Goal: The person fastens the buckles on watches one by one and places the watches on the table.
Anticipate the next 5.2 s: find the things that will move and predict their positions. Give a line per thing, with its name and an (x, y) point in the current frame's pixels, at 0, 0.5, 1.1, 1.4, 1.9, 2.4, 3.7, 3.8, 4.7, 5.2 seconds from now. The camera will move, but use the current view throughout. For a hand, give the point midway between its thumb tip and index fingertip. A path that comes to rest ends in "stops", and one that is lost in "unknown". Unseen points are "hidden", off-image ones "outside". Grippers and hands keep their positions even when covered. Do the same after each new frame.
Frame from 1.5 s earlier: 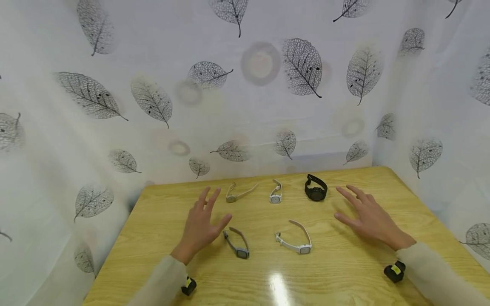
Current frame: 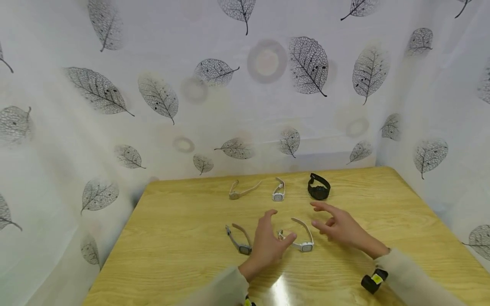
white strap watch: (305, 247) (305, 247) (305, 244) (305, 244) (305, 244) (305, 243) (302, 228) (300, 226) stops
left hand: (285, 222) (291, 224) (288, 221) (286, 221) (292, 228) (294, 229) (291, 212) (291, 209) (287, 202) (289, 202)
right hand: (311, 213) (306, 219) (302, 225) (303, 227) (303, 228) (303, 228) (306, 209) (307, 206) (304, 198) (302, 201)

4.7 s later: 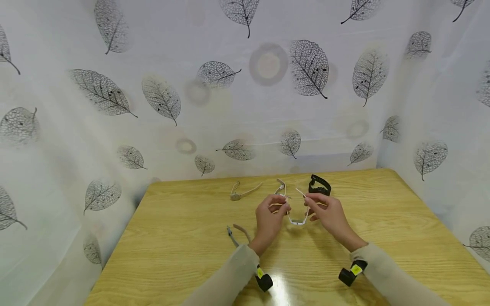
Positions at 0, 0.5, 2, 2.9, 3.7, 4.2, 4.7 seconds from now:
right hand: (305, 198) (303, 202) (301, 205) (296, 206) (296, 209) stops

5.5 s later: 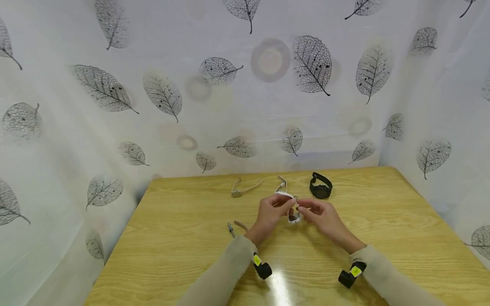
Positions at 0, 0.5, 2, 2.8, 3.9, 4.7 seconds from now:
white strap watch: (294, 218) (291, 210) (290, 209) stops
right hand: (298, 205) (296, 189) (300, 186) (299, 189) stops

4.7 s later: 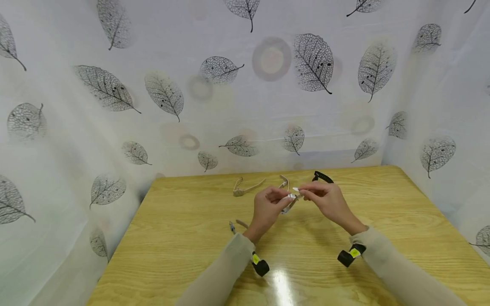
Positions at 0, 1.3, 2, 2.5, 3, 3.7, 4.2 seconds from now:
left hand: (290, 197) (288, 201) (288, 200) (288, 201) (285, 194) (281, 186) (288, 191)
right hand: (300, 191) (296, 197) (296, 196) (293, 199) (295, 193) (292, 195) (296, 194)

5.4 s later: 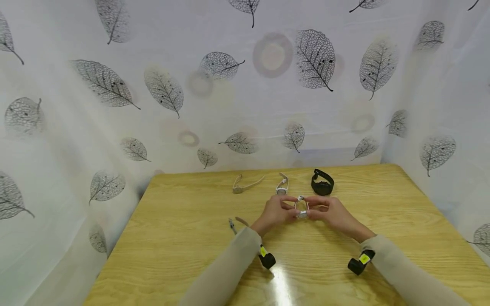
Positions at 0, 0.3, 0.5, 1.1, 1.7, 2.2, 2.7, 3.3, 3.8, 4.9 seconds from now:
left hand: (300, 207) (300, 209) (299, 209) (299, 210) (300, 210) (299, 208) (289, 198) (265, 193) (245, 195) (230, 215)
right hand: (306, 207) (305, 208) (305, 208) (304, 208) (305, 208) (305, 207) (304, 200) (293, 201) (278, 205) (249, 219)

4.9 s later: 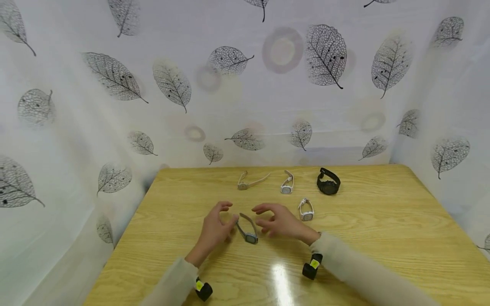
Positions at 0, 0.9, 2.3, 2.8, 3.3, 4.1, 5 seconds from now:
gray strap watch: (250, 237) (250, 237) (250, 236) (252, 228) (256, 217) stops
left hand: (235, 211) (241, 222) (242, 223) (242, 214) (247, 203) (248, 198) (246, 195)
right hand: (254, 216) (248, 224) (251, 223) (255, 214) (261, 204) (261, 199) (264, 196)

